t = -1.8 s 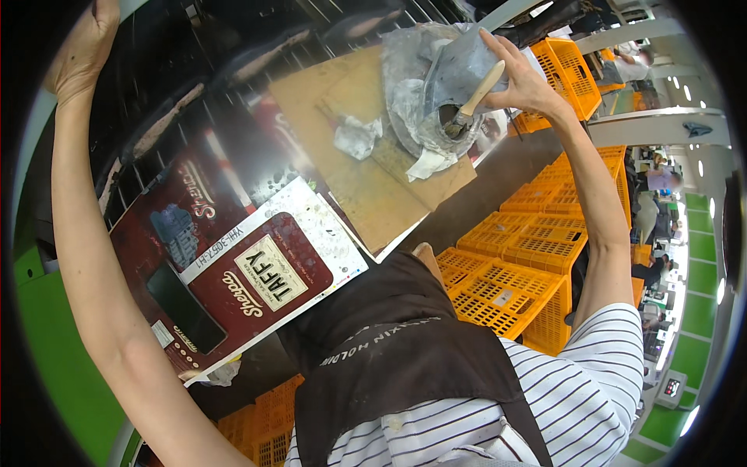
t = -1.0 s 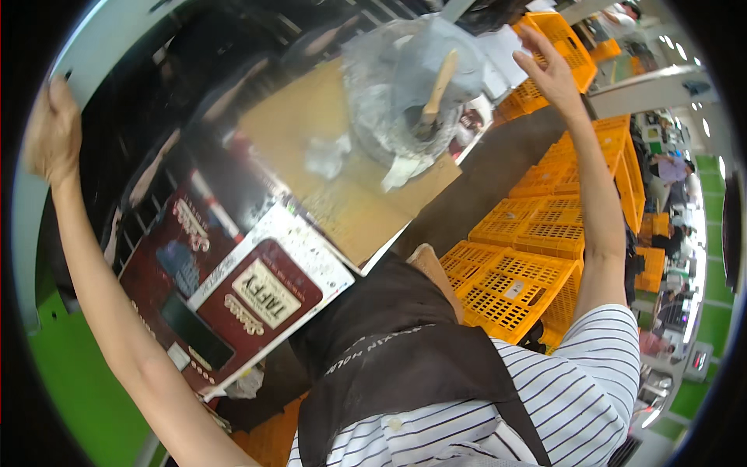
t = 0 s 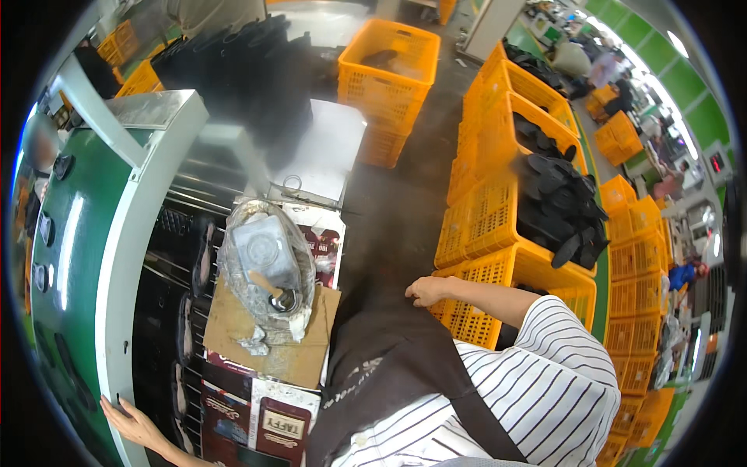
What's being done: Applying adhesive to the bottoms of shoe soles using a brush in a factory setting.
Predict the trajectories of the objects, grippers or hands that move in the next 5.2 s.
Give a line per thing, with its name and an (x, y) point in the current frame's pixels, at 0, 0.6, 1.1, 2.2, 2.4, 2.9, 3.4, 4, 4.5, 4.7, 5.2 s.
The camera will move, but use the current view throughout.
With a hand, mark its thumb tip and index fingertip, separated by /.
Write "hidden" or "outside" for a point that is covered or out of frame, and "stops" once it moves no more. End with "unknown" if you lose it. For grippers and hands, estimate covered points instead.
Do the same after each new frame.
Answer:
large stack of black shoe soles: hidden hidden hidden hidden hidden hidden (544, 107) (548, 118) (531, 111) (526, 105) (526, 101)
left hand: (114, 399)/(100, 394) (418, 215)/(408, 198) (450, 200)/(446, 186) (471, 76)/(473, 74) (474, 70)/(474, 69) (544, 99)/(552, 95) (545, 106)/(543, 112) (541, 106)/(541, 126) (532, 101)/(529, 116) (527, 97)/(526, 112) (526, 94)/(526, 107)
right hand: (418, 304)/(409, 295) (438, 225)/(428, 218) (463, 229)/(456, 224) (537, 146)/(539, 143) (554, 164)/(559, 161) (582, 141)/(580, 147) (564, 179)/(570, 181) (559, 127)/(560, 120) (545, 155)/(554, 169) (545, 151)/(555, 169) (556, 165)/(555, 173)

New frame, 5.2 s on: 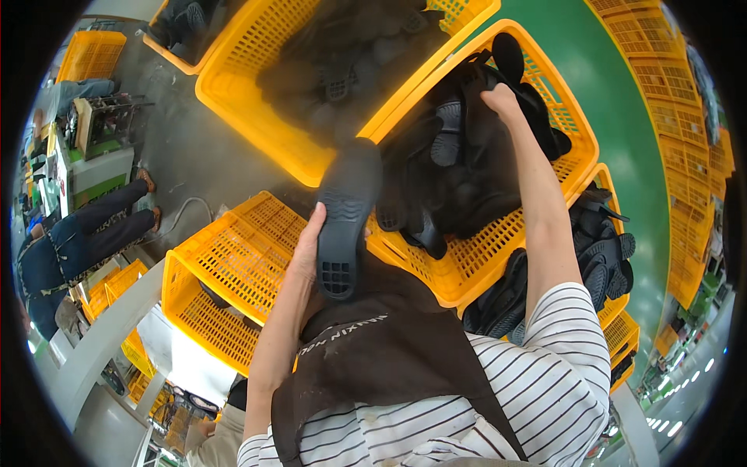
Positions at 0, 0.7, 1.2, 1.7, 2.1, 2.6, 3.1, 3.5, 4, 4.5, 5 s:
large stack of black shoe soles: (345, 218) (388, 232) (372, 223) (364, 223) (353, 219) (354, 188) (356, 239) (301, 233) (288, 229) (320, 225) (306, 236)
left hand: (320, 201)/(358, 209) (354, 173)/(392, 179) (328, 203)/(354, 199) (350, 229)/(379, 210) (334, 217)/(357, 204) (335, 185)/(355, 173) (307, 221)/(364, 202) (262, 238)/(307, 202) (245, 224)/(287, 200) (261, 218)/(317, 196) (259, 227)/(300, 202)
right hand: (480, 94)/(487, 98) (379, 191)/(362, 180) (403, 170)/(414, 152) (488, 169)/(489, 159) (500, 207)/(500, 197) (523, 196)/(509, 164) (345, 166)/(348, 147) (407, 87)/(411, 82) (438, 128)/(446, 127) (314, 112)/(317, 102) (419, 115)/(427, 94)

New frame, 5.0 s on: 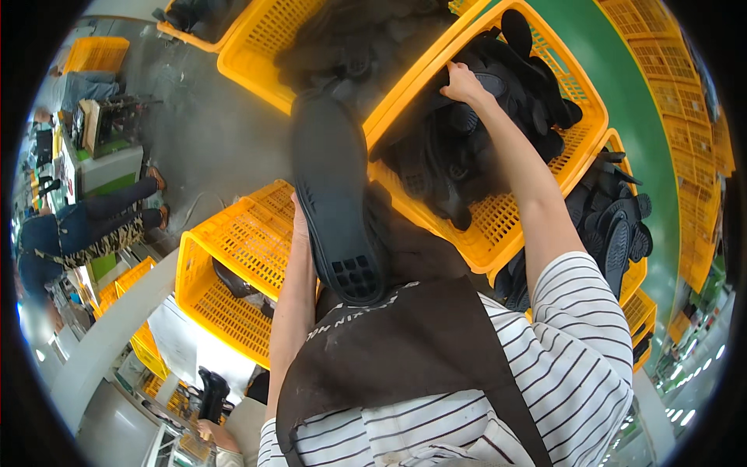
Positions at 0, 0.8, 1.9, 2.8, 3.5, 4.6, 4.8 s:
large stack of black shoe soles: (336, 198) (337, 182) (333, 214) hidden hidden hidden hidden
left hand: (289, 186)/(328, 168) (287, 178)/(333, 162) (325, 157)/(333, 160) unknown
right hand: (439, 86)/(444, 66) (493, 199)/(482, 166) (432, 94)/(437, 93) (409, 170)/(432, 172) (413, 166)/(433, 165) (450, 79)/(464, 89) (444, 83)/(459, 91)

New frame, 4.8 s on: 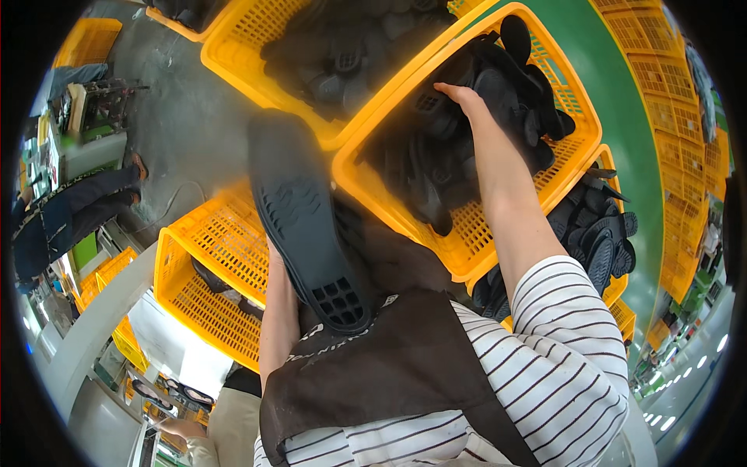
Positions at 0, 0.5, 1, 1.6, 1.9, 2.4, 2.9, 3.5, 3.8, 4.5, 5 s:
large stack of black shoe soles: hidden hidden hidden hidden (330, 171) (372, 174) (429, 308) (451, 388) (429, 402) (468, 410) (495, 409)
small stack of black shoe soles: hidden (457, 90) (463, 110) (465, 89) (487, 101) (464, 262) (433, 362) (434, 411) (402, 419) (458, 443) (490, 441)
right hand: (434, 84)/(449, 92) (462, 75)/(460, 78) (469, 91)/(492, 93) (471, 89)/(494, 94) (498, 102)/(507, 104) (492, 281)/(491, 251) (434, 371)/(437, 339) (458, 397)/(459, 375) (410, 413)/(416, 395) (509, 404)/(510, 393) (534, 400)/(534, 390)

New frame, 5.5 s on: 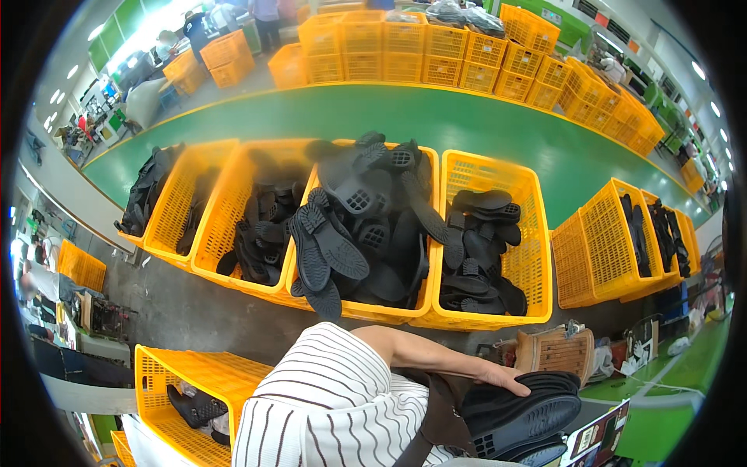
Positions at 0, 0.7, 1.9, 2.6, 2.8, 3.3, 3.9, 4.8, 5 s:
large stack of black shoe soles: (519, 414) (547, 399) (570, 406) (585, 383) (588, 398) (598, 447) stops
small stack of black shoe soles: (537, 451) (567, 436) outside (589, 431) (586, 442) outside (577, 466) stops
left hand: (526, 392)/(537, 393) (550, 384)/(558, 387) (564, 393)/(557, 405) (592, 361)/(577, 366) (598, 376)/(582, 380) (605, 437)/(591, 439) (596, 449)/(584, 444) (609, 425)/(618, 430) (610, 427)/(618, 431)
right hand: (542, 351)/(528, 342) (570, 324)/(557, 317) outside (586, 435)/(572, 430) (583, 444)/(573, 435) outside/(574, 465) outside/(565, 466) outside outside

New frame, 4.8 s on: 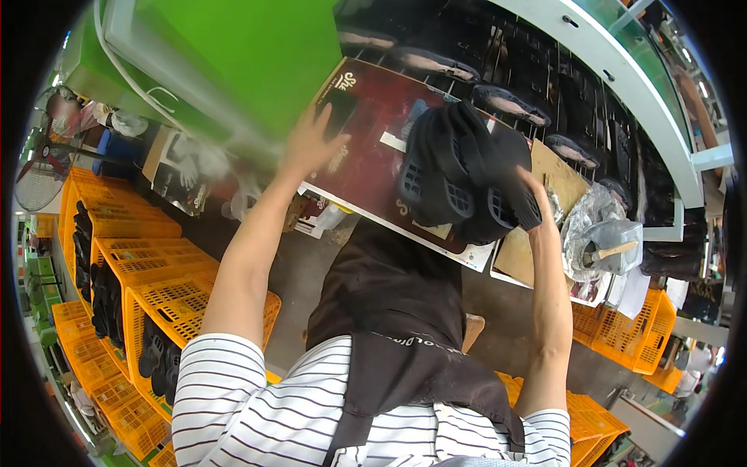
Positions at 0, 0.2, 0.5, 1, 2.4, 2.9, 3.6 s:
wooden-handled glue brush: (609, 252) (609, 252) (609, 252) (609, 252) (609, 264) (609, 267) (594, 296)
large stack of black shoe soles: (441, 163) (441, 163) (441, 163) (425, 143) (413, 143) stops
small stack of black shoe soles: (508, 181) (509, 183) (505, 193) (476, 179) (461, 173) stops
single black shoe sole: hidden hidden hidden (447, 125) (480, 74) (554, 231) (562, 229)
left hand: (345, 136)/(327, 103) (348, 134)/(330, 102) (402, 117)/(405, 121) (412, 107)/(401, 108) (464, 110)/(462, 89) (532, 204)/(555, 241) (563, 253)/(559, 235)
right hand: (522, 166)/(512, 170) (525, 167)/(515, 171) (516, 169)/(503, 173) (480, 161)/(467, 167) (601, 256)/(599, 259) (600, 258)/(598, 263) (589, 284)/(588, 282)

